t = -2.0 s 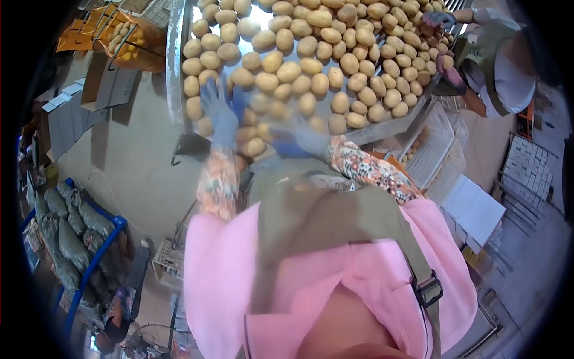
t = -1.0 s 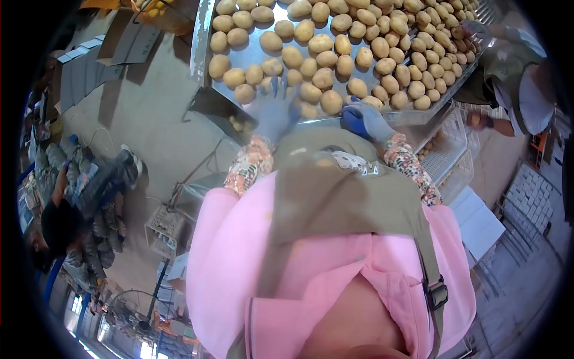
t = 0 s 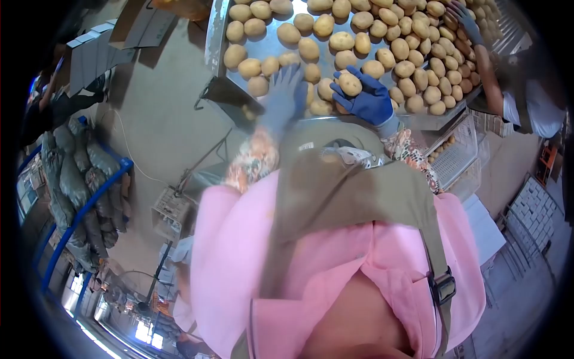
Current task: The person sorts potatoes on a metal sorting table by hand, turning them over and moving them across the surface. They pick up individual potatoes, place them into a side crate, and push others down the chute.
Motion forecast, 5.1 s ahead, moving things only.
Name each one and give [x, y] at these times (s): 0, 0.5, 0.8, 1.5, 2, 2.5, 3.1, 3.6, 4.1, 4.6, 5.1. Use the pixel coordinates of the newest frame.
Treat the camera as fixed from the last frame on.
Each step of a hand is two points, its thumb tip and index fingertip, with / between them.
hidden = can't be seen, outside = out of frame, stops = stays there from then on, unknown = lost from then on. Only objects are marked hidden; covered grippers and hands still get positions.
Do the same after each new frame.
oval yellow potato: [350, 84] [369, 92] [374, 97] hidden hidden hidden hidden hidden hidden hidden hidden
round tan potato: [312, 73] [312, 73] [308, 67] [335, 93] [309, 106] hidden hidden hidden hidden hidden hidden
left hand: [300, 85]/[298, 70] [304, 64]/[299, 47] [316, 76]/[308, 56] [316, 80]/[354, 93] [307, 108]/[318, 95] [295, 108]/[290, 91] [292, 99]/[282, 79] [301, 72]/[285, 51] [289, 99]/[272, 76] [293, 111]/[271, 87] [311, 106]/[316, 100]
right hand: [342, 96]/[335, 82] [388, 93]/[362, 77] [384, 103]/[369, 80] [394, 120]/[393, 110] [382, 106]/[376, 96] [365, 90]/[352, 78] [362, 96]/[354, 85] [312, 102]/[300, 97] [388, 64]/[397, 53] [368, 103]/[364, 93] [319, 87]/[305, 78]

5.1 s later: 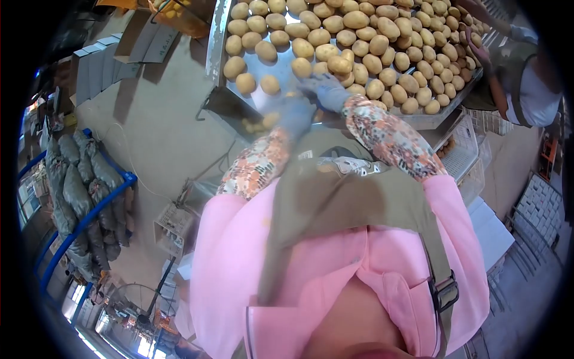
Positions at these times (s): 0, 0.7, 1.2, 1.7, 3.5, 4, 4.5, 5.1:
oval tan potato: hidden [296, 105] [310, 110] [315, 111] hidden hidden hidden hidden
round tan potato: hidden [328, 105] [338, 101] [344, 104] [405, 156] hidden hidden hidden
large yellow potato: hidden hidden hidden hidden hidden hidden [327, 55] [286, 73]
left hand: [307, 113]/[311, 108] [305, 120]/[292, 92] [323, 123]/[306, 96] [327, 125]/[313, 98] [321, 96]/[320, 80] [294, 76]/[281, 59] [287, 95]/[277, 78] [273, 65]/[298, 71]
right hand: [313, 94]/[299, 86] [326, 116]/[327, 96] [332, 120]/[332, 83] [335, 124]/[340, 87] [413, 150]/[404, 142] [428, 169]/[431, 165] [331, 81]/[329, 65] [313, 94]/[304, 79]

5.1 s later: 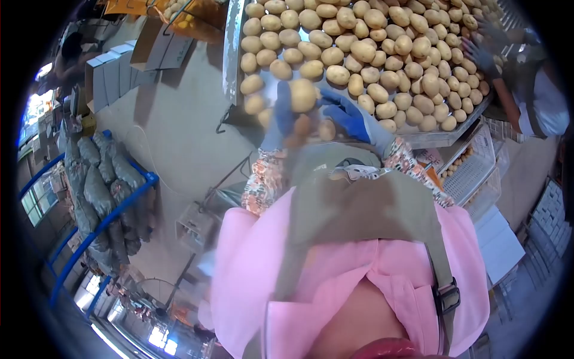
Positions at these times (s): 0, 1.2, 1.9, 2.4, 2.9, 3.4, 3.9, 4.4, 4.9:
large yellow potato: [302, 95] [365, 123] [346, 134] [335, 124] [295, 133] [285, 130] [282, 125] hidden hidden
left hand: [289, 88]/[315, 93] [371, 147]/[355, 95] [323, 113]/[342, 125] [315, 112]/[312, 113] [271, 133]/[267, 128] [282, 137]/[275, 125] [284, 127]/[280, 120] [301, 136]/[292, 130] [298, 150]/[287, 145]
right hand: [329, 119]/[320, 103] [384, 135]/[362, 110] [362, 141]/[350, 125] [347, 120]/[336, 110] [341, 134]/[340, 131] [357, 129]/[352, 116] [350, 119]/[343, 110] [273, 234]/[256, 219] [276, 232]/[271, 223]

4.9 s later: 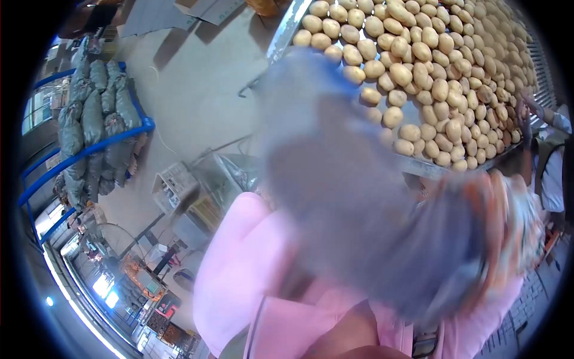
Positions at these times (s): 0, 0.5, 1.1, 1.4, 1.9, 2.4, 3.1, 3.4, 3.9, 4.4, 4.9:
oblong yellow potato: hidden [324, 117] [371, 121] [369, 125] [352, 118] [333, 111] hidden hidden hidden hidden hidden
left hand: [317, 139]/[306, 131] [331, 133]/[322, 105] [368, 133]/[368, 106] [376, 140]/[372, 110] [336, 109]/[357, 117] [323, 107]/[338, 118] [306, 129]/[297, 111] [331, 120]/[326, 100] [346, 112]/[347, 92] [330, 116]/[327, 98] [348, 114]/[345, 85]
right hand: [304, 199]/[304, 187] [354, 116]/[344, 106] [377, 124]/[371, 101] [389, 118]/[371, 107] [395, 115]/[397, 107] [379, 122]/[376, 116] [371, 150]/[366, 141] [367, 125]/[361, 118] [349, 130]/[350, 120] [389, 110]/[392, 89] [409, 144]/[410, 130]

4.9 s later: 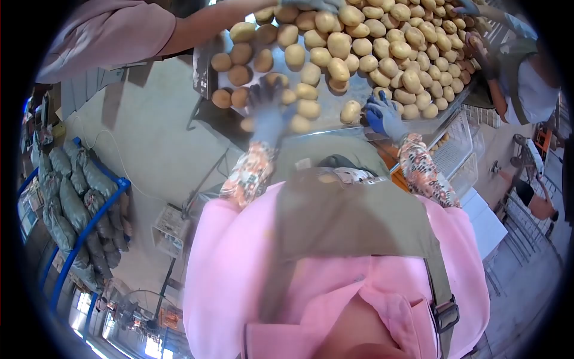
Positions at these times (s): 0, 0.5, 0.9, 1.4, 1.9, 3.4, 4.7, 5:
left hand: [296, 108]/[282, 81] [298, 122]/[282, 97] [264, 116]/[245, 101] [315, 117]/[307, 91] [270, 123]/[253, 108] [285, 135]/[266, 115] [305, 109]/[318, 89] [317, 113]/[324, 88]
right hand: [369, 112]/[365, 98] [316, 114]/[307, 98] [379, 62]/[378, 51] [341, 92]/[345, 81] [396, 102]/[371, 90] [382, 106]/[383, 92] [328, 100]/[312, 102] [332, 126]/[324, 112]

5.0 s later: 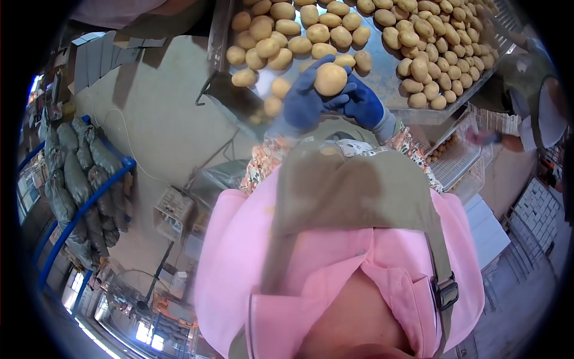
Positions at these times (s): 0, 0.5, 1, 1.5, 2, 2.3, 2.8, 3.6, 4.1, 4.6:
round yellow potato: [330, 79] [356, 90] [395, 113] hidden hidden hidden hidden hidden hidden hidden
left hand: [323, 81]/[331, 60] [323, 61]/[327, 47] [286, 90]/[277, 71] [306, 60]/[295, 38] [271, 107]/[254, 91] [285, 57]/[269, 40] [262, 116]/[246, 103] [271, 104]/[257, 86] [288, 95]/[282, 82] [262, 27]/[252, 25]
right hand: [338, 99]/[330, 85] [373, 76]/[343, 68] [403, 103]/[390, 99] [365, 94]/[361, 85] [365, 94]/[363, 76] [313, 102]/[303, 93] [357, 102]/[352, 85] [333, 109]/[324, 97] [351, 83]/[344, 70] [321, 105]/[313, 95]

